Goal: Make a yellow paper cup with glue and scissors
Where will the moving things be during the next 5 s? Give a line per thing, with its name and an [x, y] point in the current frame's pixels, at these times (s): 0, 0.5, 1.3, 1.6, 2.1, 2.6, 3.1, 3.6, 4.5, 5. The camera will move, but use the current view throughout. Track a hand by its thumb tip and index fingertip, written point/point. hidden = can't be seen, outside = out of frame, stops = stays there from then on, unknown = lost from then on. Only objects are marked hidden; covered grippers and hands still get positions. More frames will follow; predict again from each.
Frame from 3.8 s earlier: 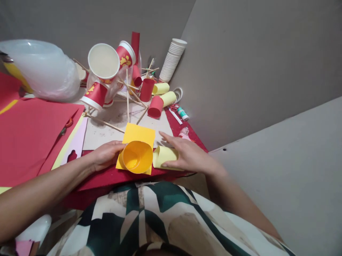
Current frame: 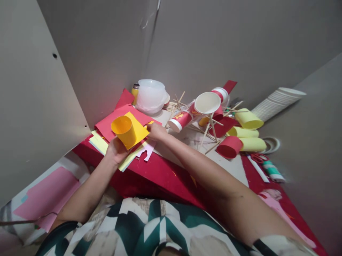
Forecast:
yellow paper cup: [124, 131] [115, 120] [124, 134] [144, 127] [197, 114] [224, 124] [221, 122] [253, 155] [268, 174] [282, 177]
yellow paper sheet: [136, 129] [128, 118] [137, 136] [166, 127] [219, 126] [245, 136] [244, 130] [226, 150] [249, 164] [262, 171]
scissors with green and orange handles: hidden hidden [199, 157] [251, 171] [248, 201] [258, 196] [251, 189] outside [331, 176] outside
left hand: [123, 134]/[128, 127] [118, 125]/[121, 116] [123, 137]/[128, 131] [150, 132]/[156, 123] [190, 130]/[200, 122] [210, 133]/[227, 128] [208, 137]/[222, 140] [226, 162]/[241, 163] [227, 167]/[231, 171] [263, 175]/[283, 158]

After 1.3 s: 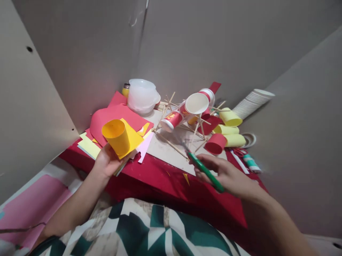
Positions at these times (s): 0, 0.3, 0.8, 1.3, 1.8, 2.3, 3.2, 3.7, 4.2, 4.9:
yellow paper cup: [116, 137] [137, 129] [189, 116] [214, 124] [211, 122] [238, 152] [251, 169] [264, 171] [244, 169] [246, 168]
yellow paper sheet: [130, 138] [159, 129] [209, 127] [232, 136] [231, 130] [216, 148] [235, 161] [247, 167] [237, 176] [251, 177]
scissors with green and orange handles: [192, 158] [238, 168] [234, 195] [242, 189] [236, 184] outside [290, 166] outside [331, 229] [314, 220]
left hand: [116, 140]/[121, 133] [144, 134]/[149, 124] [183, 131]/[192, 123] [200, 133]/[216, 128] [199, 137]/[212, 139] [216, 160]/[228, 161] [216, 164]/[219, 167] [248, 170]/[264, 154] [236, 138]/[249, 137] [236, 166]/[243, 167]
right hand: [191, 173]/[191, 167] [224, 187]/[209, 180] [227, 206]/[211, 203] [241, 202]/[220, 196] [235, 196]/[216, 190] [310, 194]/[283, 185] [265, 165]/[270, 162] [297, 181]/[294, 176] [271, 206]/[279, 200] [263, 203]/[271, 198]

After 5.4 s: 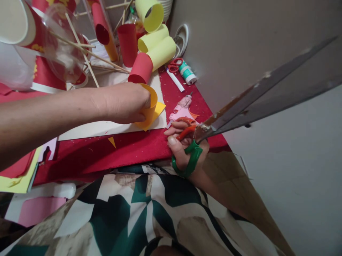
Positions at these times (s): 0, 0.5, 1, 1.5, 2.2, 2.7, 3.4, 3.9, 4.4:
yellow paper cup: [148, 105] [147, 106] [146, 105] [139, 101] [171, 98] [73, 113] [74, 131] [74, 144] [53, 141]
yellow paper sheet: [156, 112] [155, 111] [154, 111] [165, 107] [118, 80] [30, 91] [13, 89] [1, 87] outside
scissors with green and orange handles: [204, 130] [205, 130] [204, 130] [231, 109] [225, 85] [157, 101] [145, 143] [146, 128] [154, 136]
left hand: [141, 117]/[136, 116] [141, 117]/[139, 117] [139, 119]/[136, 119] [135, 132]/[133, 128] [41, 132]/[56, 121] [72, 130]/[77, 123] unknown
right hand: [168, 138]/[173, 124] [167, 138]/[170, 128] [167, 136]/[172, 127] [179, 120]/[176, 119] [160, 121]/[151, 127] [126, 127]/[127, 129] [133, 161]/[140, 153] [136, 145]/[150, 136] [143, 152]/[152, 149]

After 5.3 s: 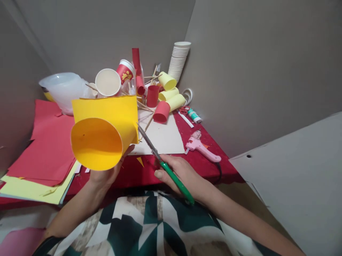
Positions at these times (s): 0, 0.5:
yellow paper cup: [104, 142] [110, 152]
yellow paper sheet: [107, 110] [110, 118]
left hand: [114, 140]/[110, 127] [110, 144]/[113, 139]

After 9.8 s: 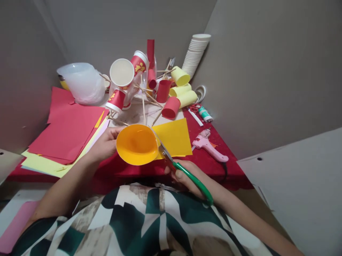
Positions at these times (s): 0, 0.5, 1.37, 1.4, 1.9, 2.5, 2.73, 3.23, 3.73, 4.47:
yellow paper cup: [138, 144] [132, 128] [115, 113] [113, 113] [101, 111] [89, 197] [87, 201] [101, 189] [122, 133] [169, 149]
yellow paper sheet: [173, 138] [169, 139] [155, 149] [154, 149] [153, 149] [132, 134] [80, 125] [43, 143] stops
scissors with green and orange handles: [165, 153] [170, 144] [177, 130] [174, 129] [165, 130] [157, 128] [94, 108] [106, 128] [84, 132] [84, 132]
left hand: [136, 149]/[130, 137] [131, 139]/[131, 133] [119, 121]/[124, 121] [118, 120]/[123, 120] [107, 115]/[112, 114] [98, 181]/[115, 174] [92, 188]/[113, 182] [96, 174]/[122, 169] [123, 128]/[128, 128] [147, 138]/[150, 137]

